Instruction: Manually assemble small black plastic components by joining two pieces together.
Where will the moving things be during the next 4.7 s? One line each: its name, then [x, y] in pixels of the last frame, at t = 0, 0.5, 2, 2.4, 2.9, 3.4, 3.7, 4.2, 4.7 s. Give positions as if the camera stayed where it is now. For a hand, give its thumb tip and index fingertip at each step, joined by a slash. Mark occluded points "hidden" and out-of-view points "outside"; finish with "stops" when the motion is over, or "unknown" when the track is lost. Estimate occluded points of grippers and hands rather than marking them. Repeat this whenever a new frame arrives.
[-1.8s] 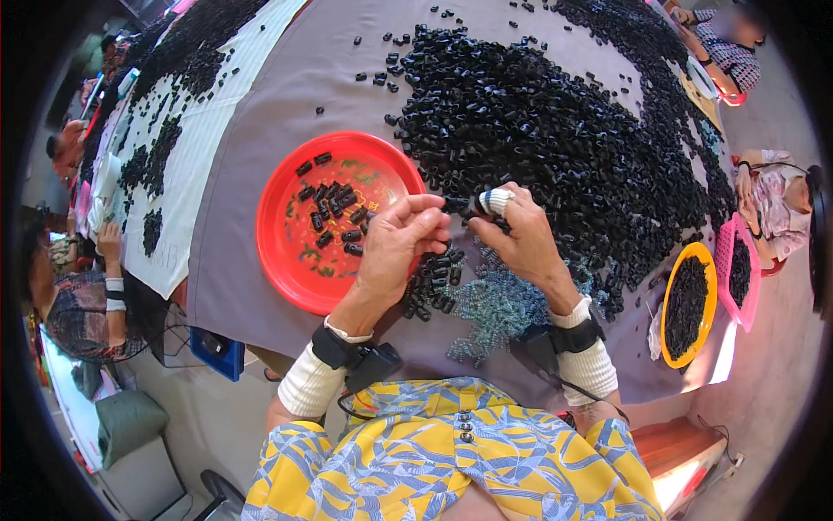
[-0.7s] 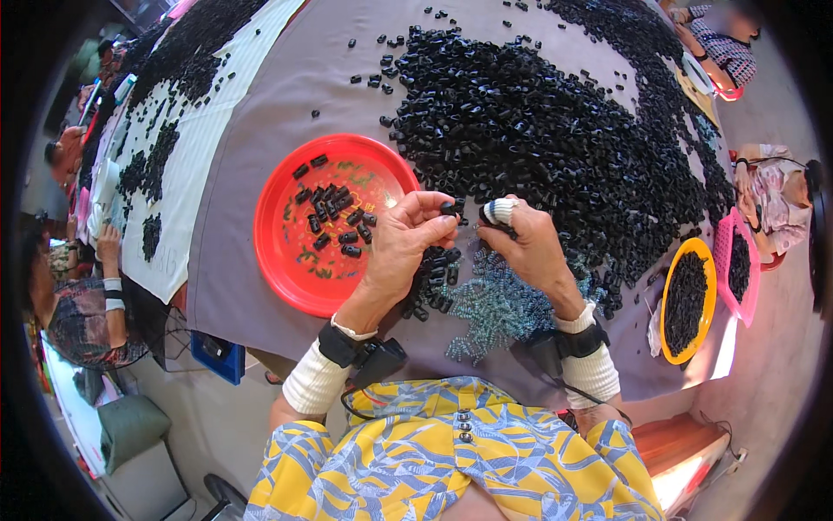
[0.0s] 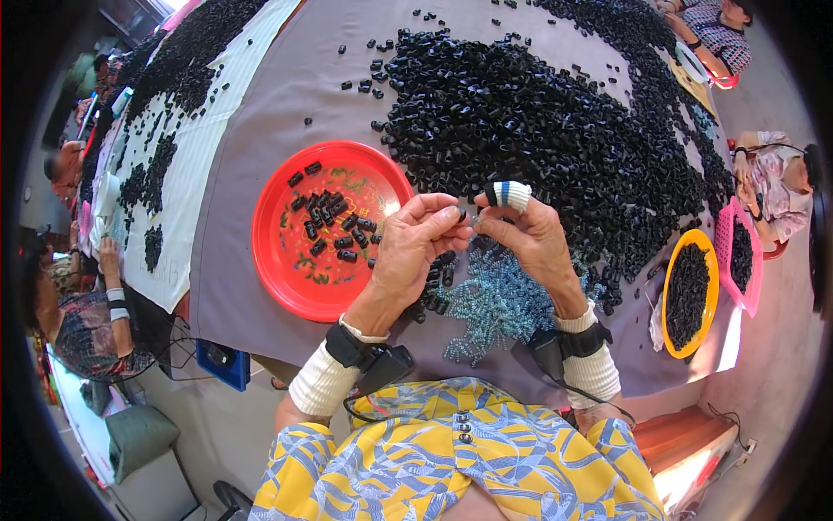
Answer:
left hand: [446, 209]/[453, 201] [460, 223]/[463, 210] [452, 210]/[453, 197] [463, 217]/[463, 204] [468, 216]/[469, 197] [469, 217]/[473, 201] stops
right hand: [483, 221]/[481, 198] [483, 222]/[478, 200] [470, 214]/[476, 208] [483, 219]/[493, 221] [486, 213]/[495, 203] [486, 214]/[495, 209] [488, 218]/[494, 210] [487, 219]/[492, 208] [495, 226]/[497, 216]

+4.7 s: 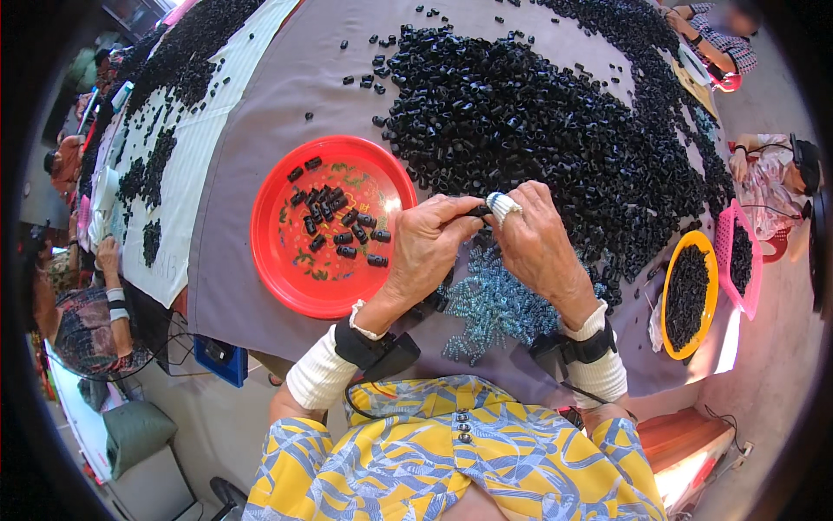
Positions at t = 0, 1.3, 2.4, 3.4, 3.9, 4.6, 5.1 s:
small black plastic piece: hidden hidden hidden hidden [464, 204] [431, 197] [455, 204]
left hand: [470, 220]/[477, 201] [482, 219]/[487, 209] [483, 221]/[492, 231] [371, 193]/[388, 201] [436, 211]/[440, 200] [423, 199]/[431, 188] [451, 213]/[456, 196]
right hand: [496, 223]/[498, 213] [479, 226]/[499, 209] [475, 235]/[494, 222] [450, 212]/[442, 202] [469, 215]/[471, 205] [473, 241]/[471, 235] [481, 219]/[485, 212]

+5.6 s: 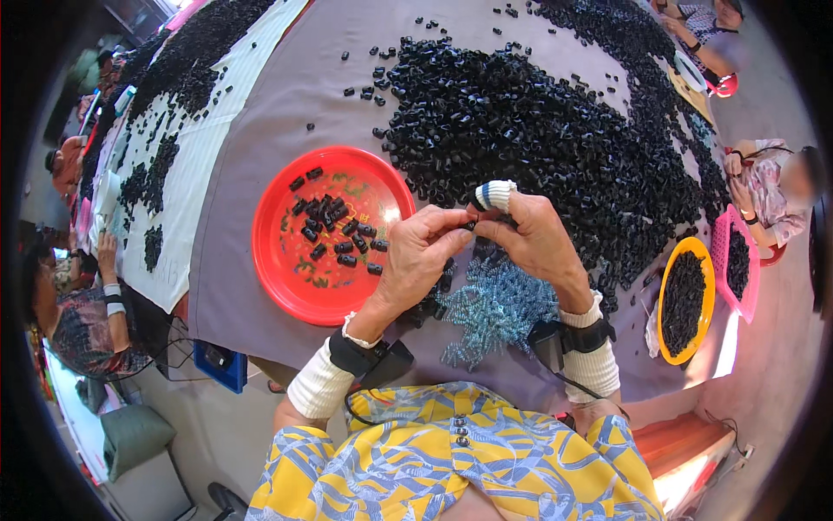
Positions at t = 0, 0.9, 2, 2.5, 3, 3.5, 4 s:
small black plastic piece: [469, 225] [438, 178] [456, 183] [461, 194] [464, 191] stops
left hand: [462, 233]/[467, 215] [432, 186]/[440, 169] [451, 190]/[459, 177] [459, 198]/[465, 184] [463, 199]/[471, 177] [464, 204]/[471, 183] [459, 209]/[465, 189]
right hand: [480, 224]/[480, 209] [456, 230]/[463, 223] [465, 207]/[478, 196] [481, 215]/[490, 205] [482, 197]/[491, 184] [482, 200]/[488, 188] [481, 208]/[487, 197]

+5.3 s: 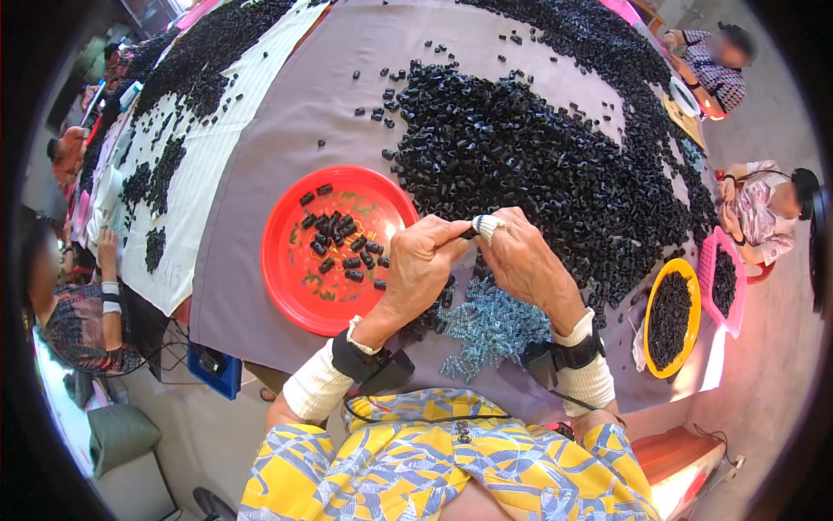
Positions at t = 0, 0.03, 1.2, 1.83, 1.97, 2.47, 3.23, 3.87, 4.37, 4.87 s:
left hand: [458, 243]/[467, 221] [458, 243]/[467, 221] [468, 232]/[479, 238] [460, 221]/[476, 239] [466, 227]/[479, 242] [332, 207]/[358, 223] [403, 218]/[413, 226] [431, 218]/[445, 221] [420, 219]/[432, 218] [425, 226]/[434, 220]
right hand: [484, 245]/[483, 238] [483, 245]/[483, 238] [471, 250]/[490, 232] [474, 249]/[491, 239] [465, 247]/[486, 234] [467, 247]/[466, 244] [435, 255]/[440, 246] [485, 311]/[488, 296] [486, 256]/[489, 255] [464, 257]/[467, 255]

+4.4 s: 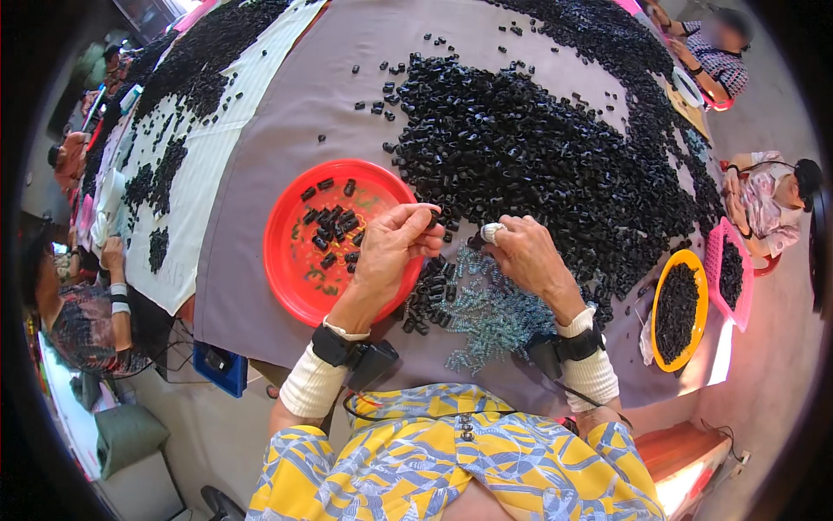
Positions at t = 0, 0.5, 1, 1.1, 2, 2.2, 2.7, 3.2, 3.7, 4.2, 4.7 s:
small black plastic piece: [433, 216] [440, 218] [459, 225] [469, 232] [473, 235] [475, 236] [478, 238] [470, 230] [478, 233] [473, 234] [431, 204]
left hand: [423, 211]/[436, 210] [429, 217]/[439, 212] [456, 233]/[461, 220] [463, 239]/[467, 225] [471, 242]/[471, 230] [475, 244]/[474, 231] [480, 243]/[479, 229] [471, 237]/[469, 224] [476, 240]/[478, 225] [473, 241]/[475, 225] [430, 212]/[430, 200]
right hand: [492, 248]/[495, 247] [469, 250]/[472, 248] [482, 242]/[490, 235] [481, 245]/[488, 239] [485, 250]/[488, 247] [490, 258]/[492, 246] [489, 253]/[495, 256] [489, 257]/[500, 254] [495, 235]/[501, 231] [485, 232]/[499, 229] [463, 245]/[467, 239]

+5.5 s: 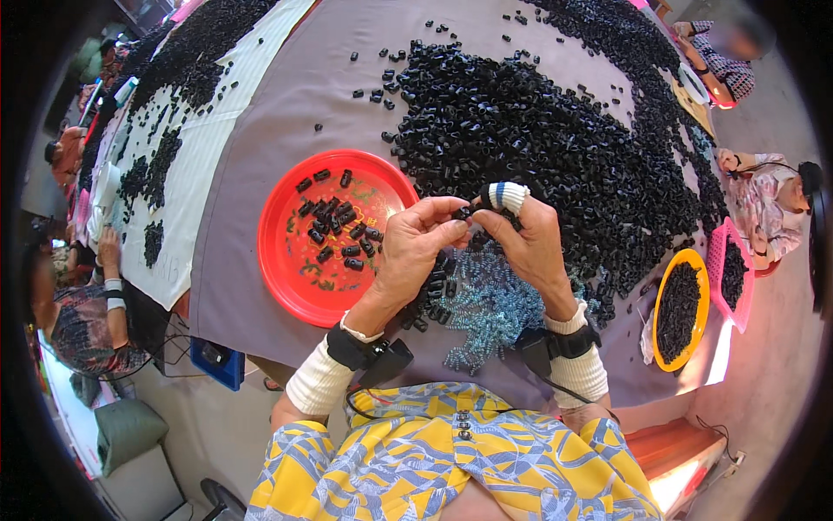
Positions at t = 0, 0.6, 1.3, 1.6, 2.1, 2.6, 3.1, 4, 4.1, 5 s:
small black plastic piece: [461, 214] [468, 216] [470, 219] [473, 223] [473, 230] hidden hidden [456, 223] [424, 206] hidden
left hand: [460, 222]/[463, 203] [466, 225]/[471, 208] [467, 230]/[472, 210] [468, 233]/[473, 214] [468, 241]/[474, 222] [465, 222]/[476, 222] [464, 226]/[478, 234] [439, 216]/[455, 225] [410, 205]/[427, 213] [418, 215]/[429, 217]
right hand: [477, 217]/[483, 201] [482, 221]/[490, 210] [485, 226]/[494, 221] [489, 233]/[494, 227] [490, 243]/[492, 238] [473, 236]/[491, 223] [473, 238]/[491, 229] [454, 233]/[472, 222] [462, 228]/[476, 218] [452, 238]/[460, 223]

